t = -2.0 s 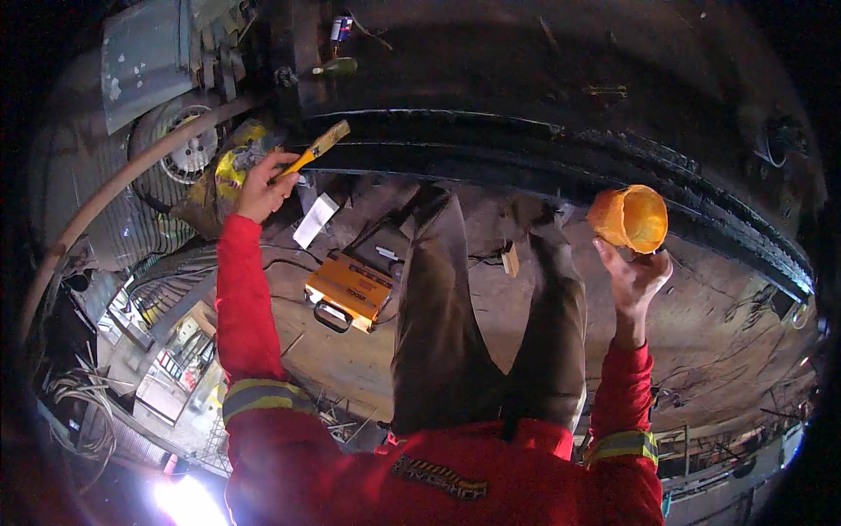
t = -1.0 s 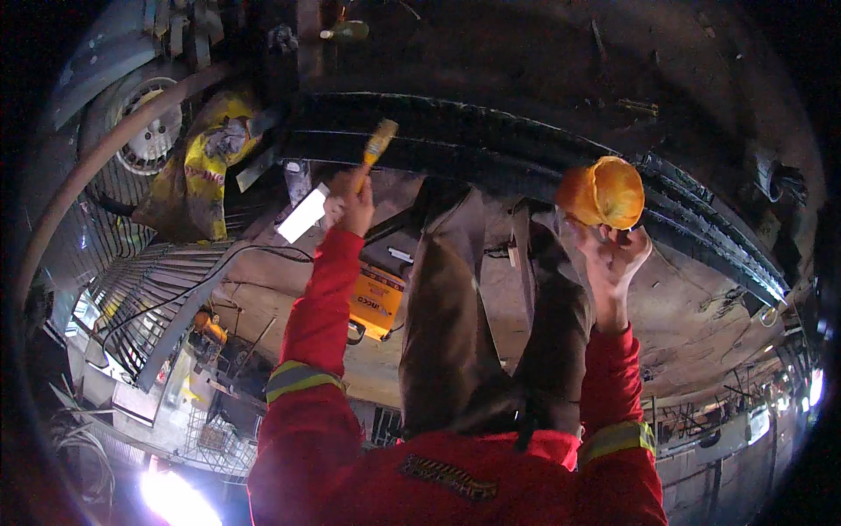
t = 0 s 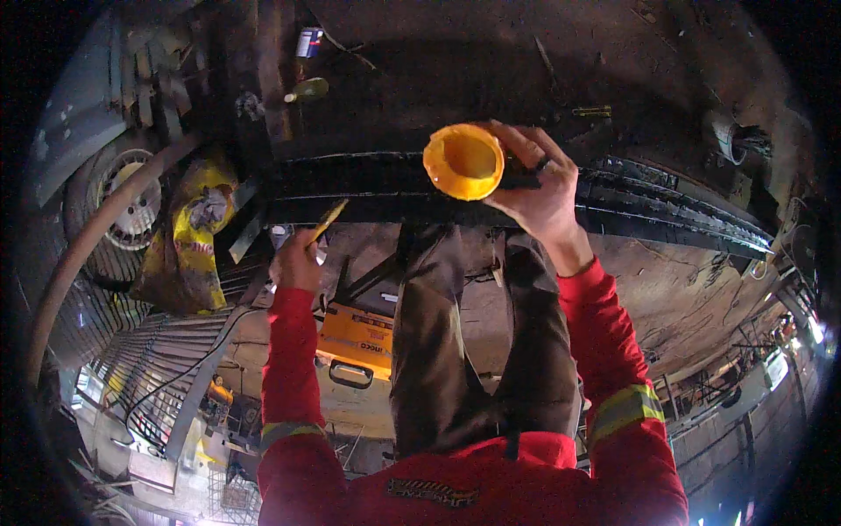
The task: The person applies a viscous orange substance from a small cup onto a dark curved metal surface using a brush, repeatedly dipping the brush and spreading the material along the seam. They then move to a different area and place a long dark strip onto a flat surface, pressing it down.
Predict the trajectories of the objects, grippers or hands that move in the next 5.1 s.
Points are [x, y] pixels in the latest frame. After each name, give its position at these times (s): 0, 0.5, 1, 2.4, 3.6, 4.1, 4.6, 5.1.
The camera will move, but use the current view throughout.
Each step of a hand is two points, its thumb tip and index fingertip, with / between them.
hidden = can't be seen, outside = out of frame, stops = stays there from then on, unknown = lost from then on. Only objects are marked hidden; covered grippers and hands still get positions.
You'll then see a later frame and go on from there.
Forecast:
yellow-handled paintbrush: [323, 225] [209, 282] [275, 252] [159, 304] [292, 189] [315, 187] [336, 191] [344, 194]
small orange cup: [464, 162] [346, 161] [351, 179] [374, 84] [473, 124] [492, 127] [510, 140] [528, 149]
left hand: [313, 242]/[310, 233] [191, 333]/[174, 298] [251, 279]/[251, 250] [152, 339]/[151, 319] [281, 196]/[284, 187] [302, 196]/[305, 187] [323, 202]/[323, 192] [327, 207]/[329, 197]
right hand: [484, 185]/[497, 127] [404, 180]/[385, 101] [415, 191]/[391, 119] [372, 145]/[407, 70] [453, 155]/[476, 123] [470, 158]/[496, 127] [487, 167]/[516, 137] [506, 176]/[536, 144]

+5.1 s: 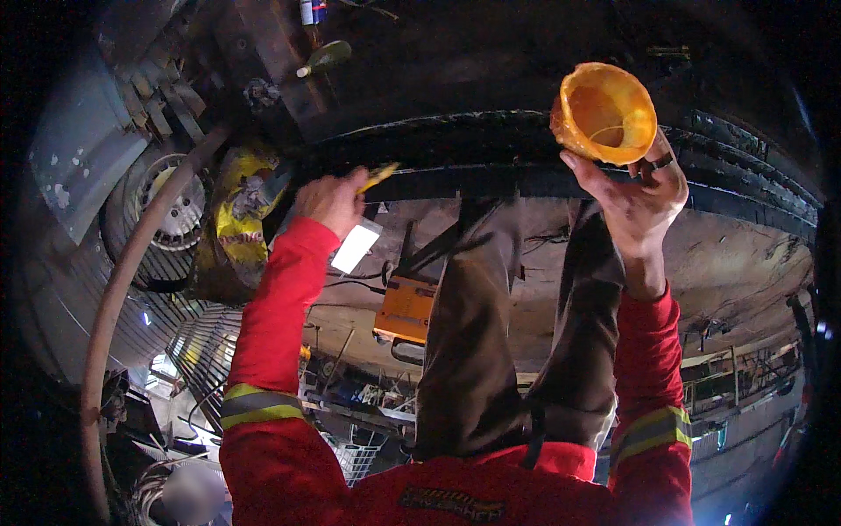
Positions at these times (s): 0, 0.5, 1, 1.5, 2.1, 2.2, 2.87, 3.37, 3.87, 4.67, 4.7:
yellow-handled paintbrush: [374, 178] [394, 160] [409, 167] [429, 157] [294, 184] [314, 189] [303, 189] [286, 184] [292, 193] [331, 226] [348, 222]
small orange cup: [603, 116] [615, 122] [614, 128] [582, 122] [525, 104] [514, 99] [503, 103] [493, 108] [474, 109] [444, 153] [447, 158]
left hand: [357, 197]/[357, 184] [376, 170]/[377, 159] [394, 182]/[399, 163] [409, 172]/[415, 155] [284, 200]/[281, 187] [302, 212]/[300, 200] [290, 206]/[289, 193] [276, 196]/[276, 184] [280, 210]/[281, 194] [270, 256]/[269, 220] [287, 259]/[290, 220]
right hand: [573, 156]/[614, 109] [587, 159]/[628, 112] [584, 167]/[624, 120] [559, 161]/[594, 108] [504, 145]/[529, 107] [492, 142]/[517, 102] [486, 140]/[507, 100] [475, 146]/[497, 105] [462, 148]/[479, 96] [470, 185]/[476, 118] [474, 188]/[479, 121]

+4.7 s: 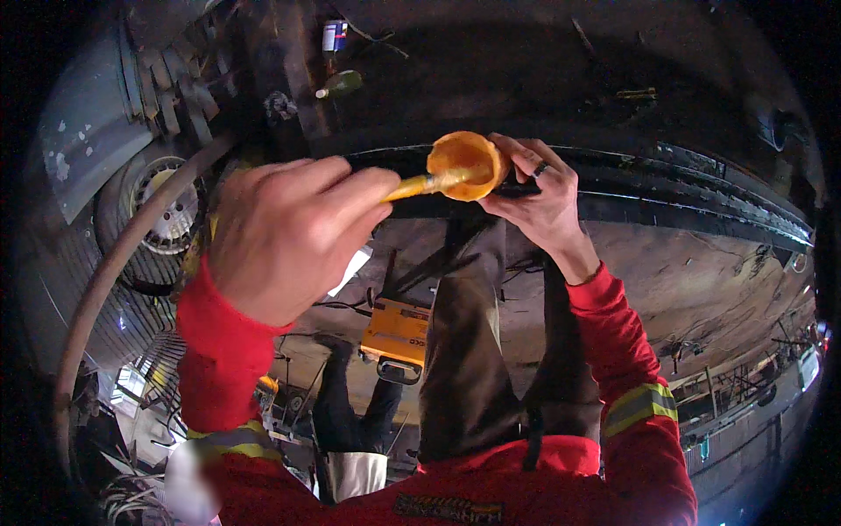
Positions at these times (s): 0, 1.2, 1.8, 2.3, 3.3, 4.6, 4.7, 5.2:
yellow-handled paintbrush: [420, 185] [464, 311] [368, 418] [335, 348] [346, 200] [438, 177] [446, 179] [448, 188]
small orange cup: [468, 166] [542, 226] [503, 261] [523, 179] [540, 127] [576, 156] [577, 157] [585, 160]
left hand: [362, 212]/[377, 177] [421, 377]/[412, 363] [349, 468]/[331, 446] [331, 395]/[328, 378] [320, 223]/[320, 211] [428, 182]/[425, 174] [431, 187]/[429, 180] [432, 206]/[433, 192]
right hand: [485, 191]/[495, 139] [555, 259]/[580, 206] [522, 293]/[541, 236] [513, 241]/[551, 165] [514, 171]/[541, 147] [553, 186]/[582, 150] [554, 187]/[584, 151] [565, 188]/[594, 154]

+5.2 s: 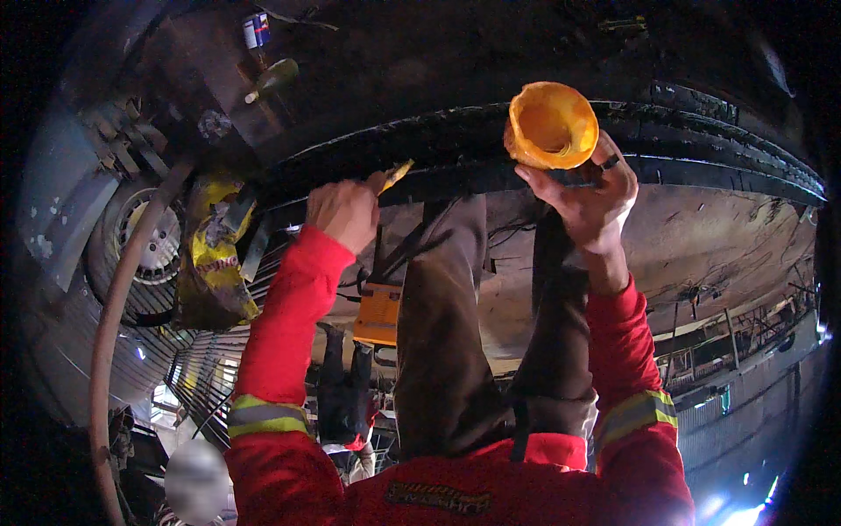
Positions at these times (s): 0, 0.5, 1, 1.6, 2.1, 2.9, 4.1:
yellow-handled paintbrush: [392, 179] [417, 160] [397, 173] [322, 188] [236, 209] [251, 207] [248, 221]
small orange cup: [551, 126] [556, 124] [552, 132] [514, 130] [491, 140] [462, 138] [428, 145]
left hand: [375, 204]/[375, 187] [397, 177]/[398, 162] [372, 191]/[372, 173] [299, 202]/[300, 188] [226, 226]/[223, 213] [238, 216]/[240, 200] [236, 248]/[236, 230]
right hand: [526, 170]/[563, 117] [531, 168]/[569, 114] [529, 175]/[566, 121] [491, 174]/[525, 119] [468, 181]/[495, 138] [444, 182]/[467, 141] [414, 188]/[435, 142]

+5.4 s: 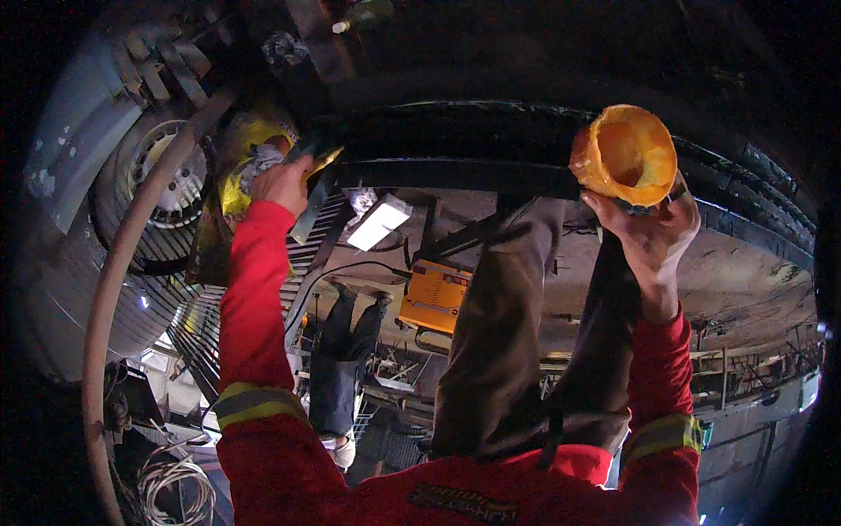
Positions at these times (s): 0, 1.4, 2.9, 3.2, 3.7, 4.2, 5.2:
yellow-handled paintbrush: [323, 160] [494, 159] [692, 404] [710, 303] [726, 251] [598, 386] [357, 145]
small orange cup: [624, 155] [713, 274] [723, 338] [762, 257] [786, 225] hidden [806, 239]
left hand: [299, 185]/[306, 165] [468, 165]/[476, 154] [677, 413]/[686, 401] [679, 323]/[687, 303] [697, 273]/[702, 259] [568, 381]/[597, 364] [367, 157]/[358, 158]
right hand: [593, 193]/[630, 154] [687, 297]/[729, 265] [715, 339]/[754, 344] [743, 269]/[781, 258] [760, 232]/[788, 208] [794, 226]/[812, 194] [783, 236]/[805, 218]

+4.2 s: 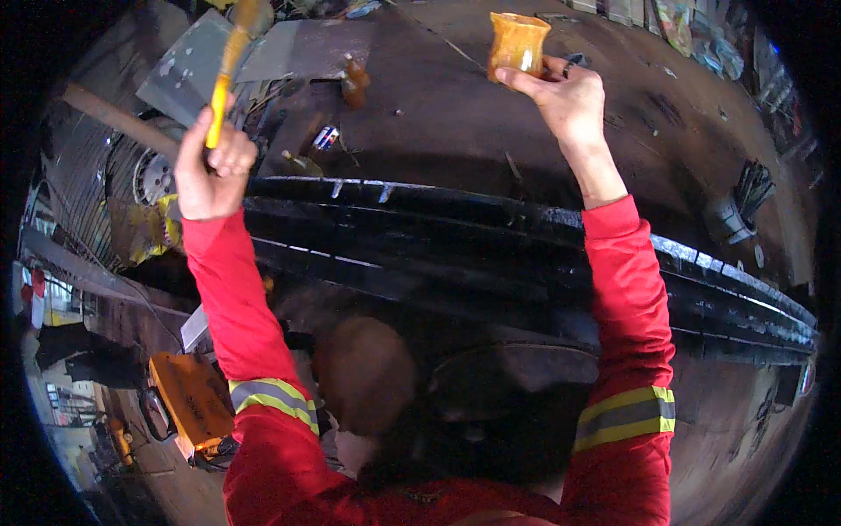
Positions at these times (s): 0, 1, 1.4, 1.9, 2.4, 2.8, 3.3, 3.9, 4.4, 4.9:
yellow-handled paintbrush: [223, 82] [237, 217] [228, 207] [231, 218] [232, 208] [227, 207] [236, 216] stops
small orange cup: [516, 49] [505, 53] [495, 46] [507, 41] [500, 47] [502, 43] [498, 45] [497, 42] [499, 36] [500, 35]
left hand: [202, 116]/[230, 98] [235, 229]/[230, 233] [228, 214]/[225, 224] [237, 225]/[230, 232] [242, 213]/[230, 221] [241, 213]/[228, 220] [243, 222]/[231, 227] [247, 227]/[235, 228] stops
right hand: [504, 73]/[530, 67] [497, 84]/[515, 65] [488, 79]/[506, 59] [498, 74]/[514, 55] [492, 81]/[509, 60] [493, 77]/[511, 55] [491, 77]/[508, 56] [489, 74]/[509, 53] stops

